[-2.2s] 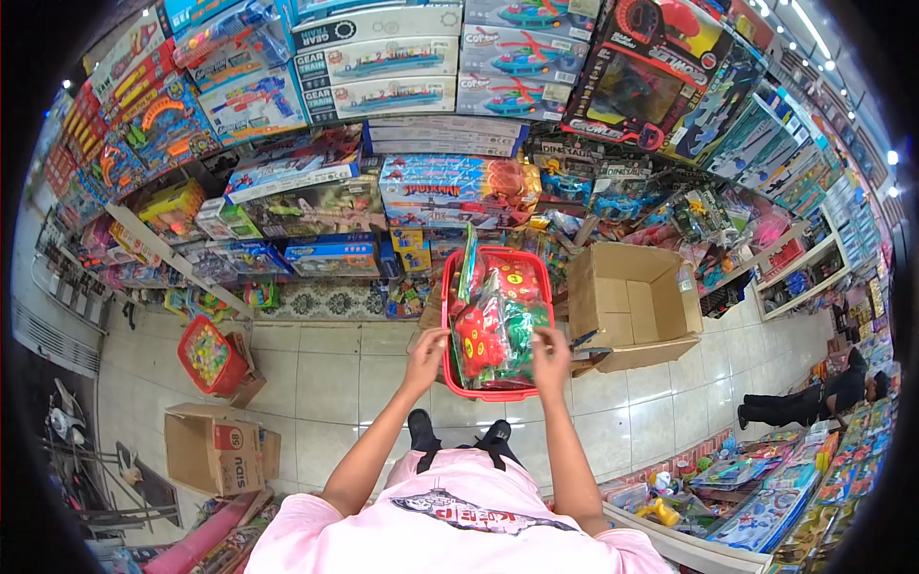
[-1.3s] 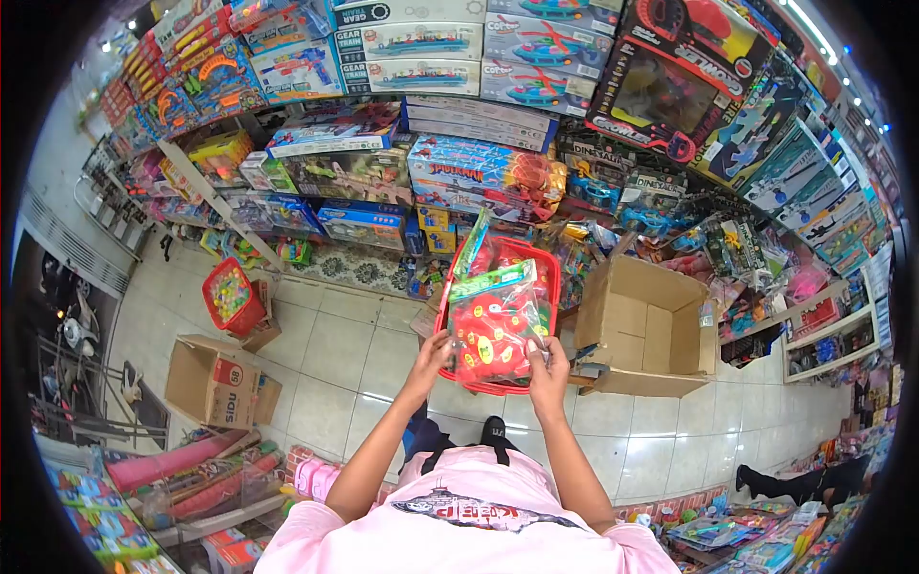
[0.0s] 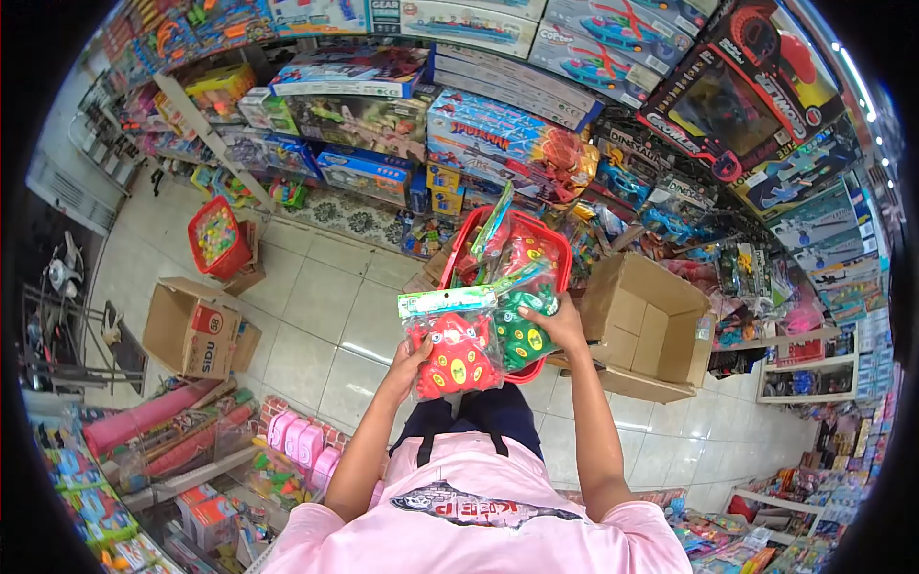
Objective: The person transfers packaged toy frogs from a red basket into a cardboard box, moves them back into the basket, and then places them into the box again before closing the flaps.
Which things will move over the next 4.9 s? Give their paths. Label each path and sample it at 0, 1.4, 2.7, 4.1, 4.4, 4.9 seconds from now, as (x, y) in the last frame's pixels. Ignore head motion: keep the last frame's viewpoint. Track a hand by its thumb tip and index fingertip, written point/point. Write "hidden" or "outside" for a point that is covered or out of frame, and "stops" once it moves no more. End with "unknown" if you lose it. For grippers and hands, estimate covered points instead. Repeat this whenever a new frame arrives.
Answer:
packaged red toy frog: (454, 349) hidden (539, 326) (630, 324) (613, 326) (618, 326)
packaged green toy frog: (526, 324) (525, 347) (487, 317) (588, 319) (570, 324) (580, 320)
packaged red toy frog: (487, 237) (487, 237) (630, 297) (633, 325) (596, 323) (604, 321)
left hand: (430, 341)/(434, 331) (519, 363)/(495, 338) (459, 332)/(467, 308) (595, 327)/(585, 314) (570, 327)/(564, 315) (580, 314)/(567, 308)
right hand: (525, 312)/(551, 300) (587, 285)/(576, 288) (669, 283)/(670, 295) (659, 307)/(657, 314) (618, 310)/(621, 317) (601, 333)/(621, 327)

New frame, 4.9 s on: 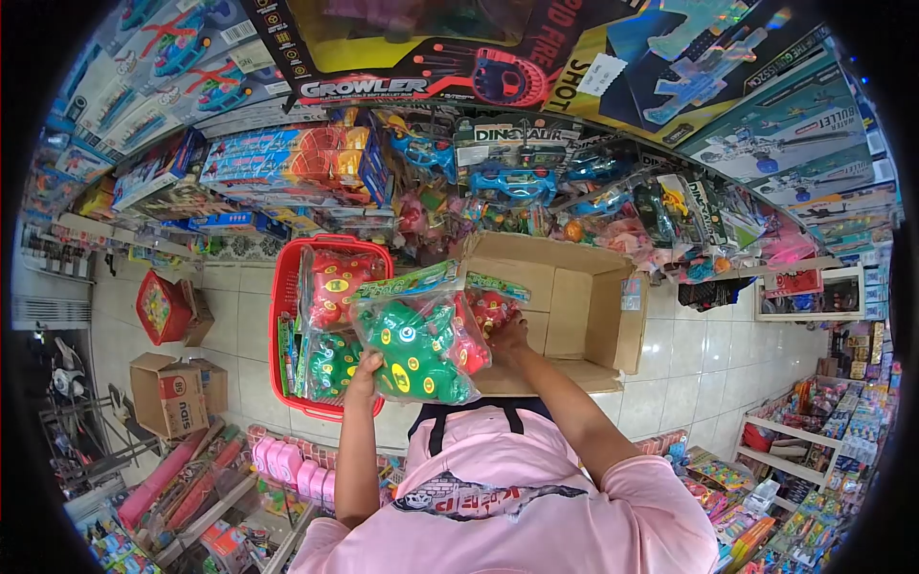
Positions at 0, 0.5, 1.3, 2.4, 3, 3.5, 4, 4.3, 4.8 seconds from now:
packaged red toy frog: (467, 340) (548, 337) (584, 310) (574, 328) (551, 328) stops
packaged green toy frog: (411, 346) (498, 327) (511, 328) (519, 325) (490, 314) (498, 319) stops
left hand: (376, 358)/(387, 337) (466, 334)/(474, 316) (506, 344)/(501, 338) (515, 330)/(502, 323) (477, 337)/(467, 301) (496, 349)/(485, 318) (449, 430)/(438, 422) (429, 482)/(427, 479) (369, 464)/(368, 465)
right hand: (486, 327)/(517, 311) (561, 308)/(552, 295) (619, 294)/(621, 292) (573, 317)/(557, 325) (501, 325)/(520, 306) (530, 334)/(538, 322) (558, 427)/(561, 427) (544, 474)/(548, 479) (515, 438)/(518, 440)

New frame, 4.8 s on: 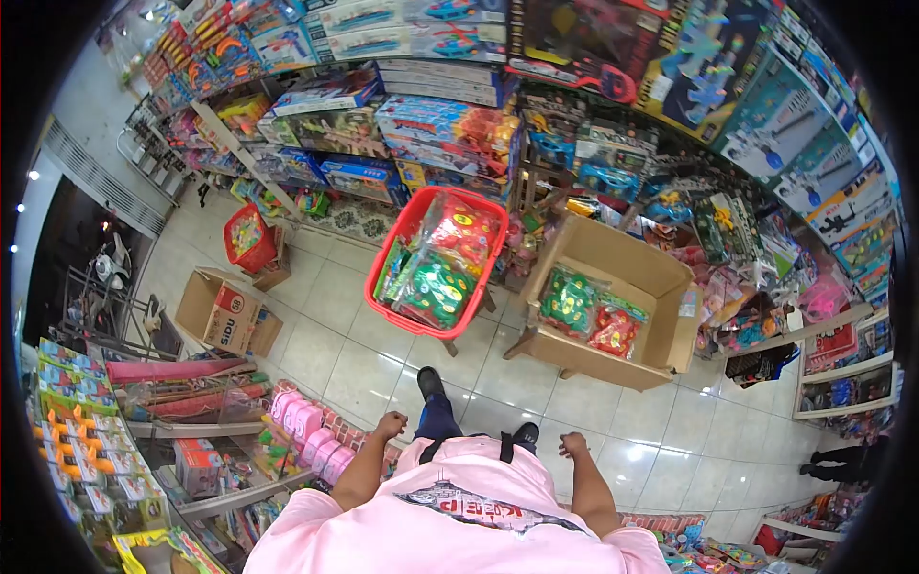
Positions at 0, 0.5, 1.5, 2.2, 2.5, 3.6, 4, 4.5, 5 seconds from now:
packaged green toy frog: (435, 290) (435, 290) (388, 277) (365, 267) (371, 263) hidden hidden hidden (444, 317)
packaged red toy frog: (462, 234) (462, 234) (462, 234) (449, 226) (450, 220) (378, 288) (365, 291) (361, 296) (399, 302)
packaged yellow toy frog: hidden hidden hidden hidden hidden (434, 212) (447, 231) (431, 223) (478, 304)
left hand: (408, 415)/(406, 418) (360, 293)/(361, 294) (367, 267)/(376, 258) (347, 255)/(351, 254) (354, 252)/(358, 251) (331, 267)/(352, 263) (318, 273)/(336, 265) (313, 278)/(336, 272) (355, 270)/(380, 270)
right hand: (558, 435)/(559, 441) (458, 299)/(467, 293) (379, 287)/(398, 258) (442, 245)/(454, 196) (428, 226)/(458, 198) (423, 238)/(438, 225) (457, 257)/(465, 212) (431, 245)/(466, 201) (478, 319)/(500, 298)

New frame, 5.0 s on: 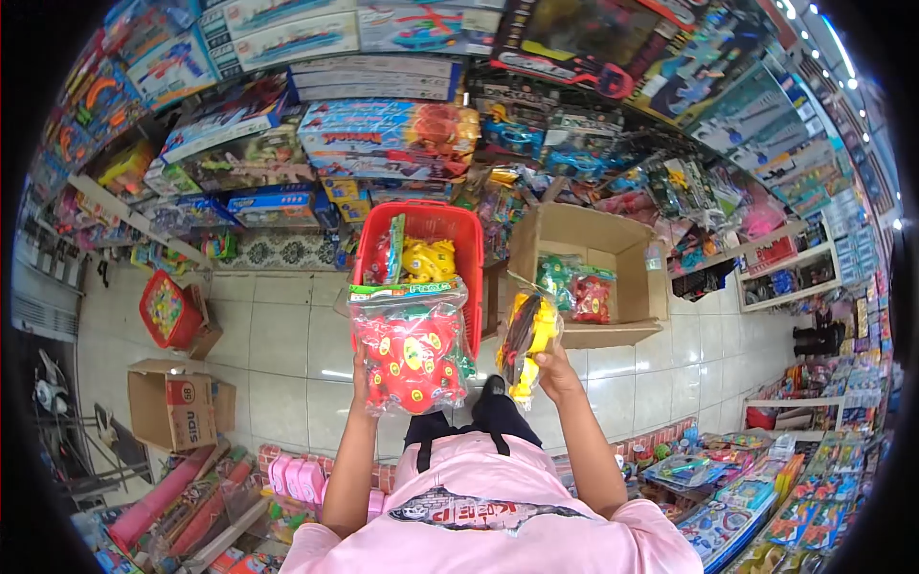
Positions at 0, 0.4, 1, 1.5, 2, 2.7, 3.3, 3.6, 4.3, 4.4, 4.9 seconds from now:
packaged green toy frog: (462, 352) (555, 358) (583, 332) (583, 279) (600, 277) (578, 265) (560, 256) (560, 257) (561, 262) (564, 262) (556, 263)
packaged red toy frog: (409, 353) (533, 352) (578, 336) (574, 269) (596, 271) (622, 279) (611, 271) (575, 272) (619, 268) (617, 275) (603, 281)
packaged yellow toy frog: (527, 342) (634, 363) (668, 325) (617, 283) (604, 285) (651, 265) (651, 265) (651, 265) hidden hidden hidden
left hand: (358, 343)/(380, 329) (485, 334)/(502, 321) (542, 326)/(553, 312) (541, 257)/(549, 247) (567, 262)/(571, 252) (593, 265)/(590, 259) (591, 252)/(574, 260) (557, 255)/(532, 257) (600, 265)/(587, 254) (607, 273)/(592, 255) (593, 281)/(587, 251)
right hand: (534, 357)/(529, 321) (640, 367)/(631, 339) (674, 325)/(668, 314) (608, 280)/(638, 272) (591, 291)/(623, 275) (648, 273)/(625, 267) (630, 268)/(618, 265) (592, 267)/(582, 266) (627, 267)/(624, 268) (631, 271)/(628, 269) (614, 283)/(614, 284)

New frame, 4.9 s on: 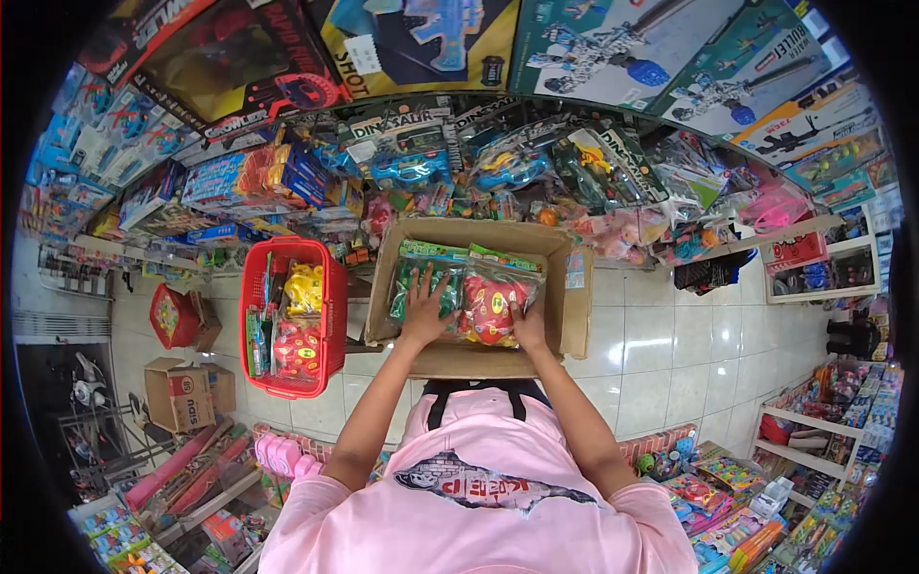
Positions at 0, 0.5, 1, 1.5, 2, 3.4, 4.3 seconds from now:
packaged red toy frog: (296, 349) (296, 349) (296, 349) (296, 349) (296, 349) (288, 344) (207, 344)
packaged green toy frog: hidden hidden hidden (258, 341) (258, 341) (258, 341) (235, 356)
left hand: (455, 313)/(446, 277) (358, 341)/(359, 338) (394, 402)/(392, 411) (365, 394)/(367, 400) (336, 433)/(337, 440) (273, 364)/(279, 355) (193, 351)/(203, 348)
right hand: (512, 305)/(523, 302) (605, 313)/(606, 311) (538, 391)/(541, 399) (494, 405)/(501, 410) (470, 394)/(476, 405) (282, 375)/(275, 333) (221, 351)/(230, 338)

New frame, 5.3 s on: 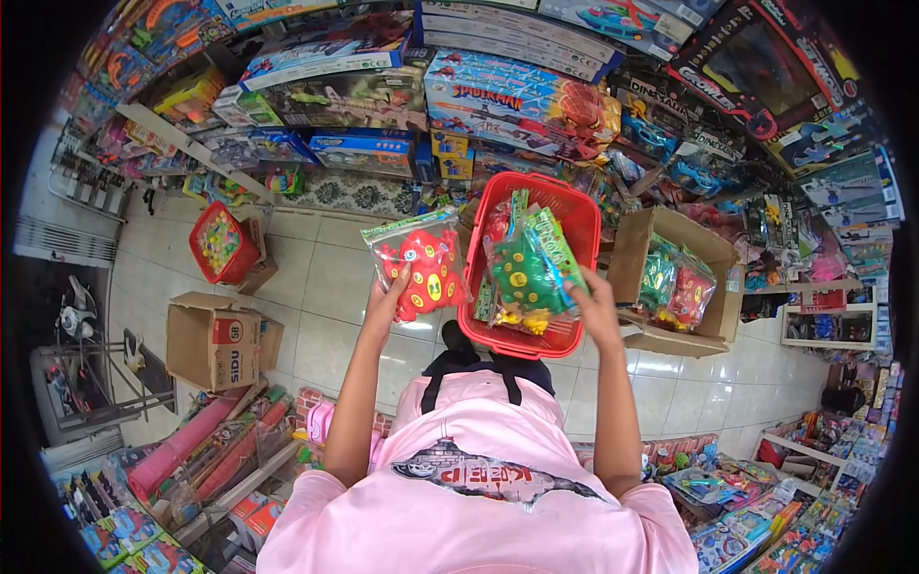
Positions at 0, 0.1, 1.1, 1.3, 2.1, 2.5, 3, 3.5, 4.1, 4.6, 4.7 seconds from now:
packaged red toy frog: (418, 267) (420, 265) hidden hidden (497, 290) (581, 333) (622, 338) (654, 342) (648, 280) stops
packaged green toy frog: (531, 270) (538, 273) (439, 310) (436, 306) (440, 285) (534, 320) (616, 366) (626, 327) (610, 261) stops
packaged yellow toy frog: (526, 317) (526, 317) (514, 302) (515, 295) (579, 305) (728, 406) (778, 463) (786, 397) (765, 283) (749, 228) (738, 229)
left hand: (407, 269)/(409, 265) (405, 264)/(409, 260) (405, 311)/(412, 296) (404, 309)/(409, 295) (402, 288)/(429, 273) (520, 328)/(531, 310) (619, 373)/(620, 359) (631, 328)/(628, 314) (612, 258)/(610, 251) (617, 266)/(608, 255) (623, 268)/(614, 258)
right hand: (568, 286)/(564, 276) (579, 284)/(573, 274) (514, 281)/(527, 260) (513, 327)/(535, 269) (564, 324)/(571, 299) (681, 371)/(656, 355) (729, 415)/(710, 396) (735, 383)/(718, 364) (708, 283)/(716, 286) (680, 248)/(702, 237) (674, 251)/(697, 246)

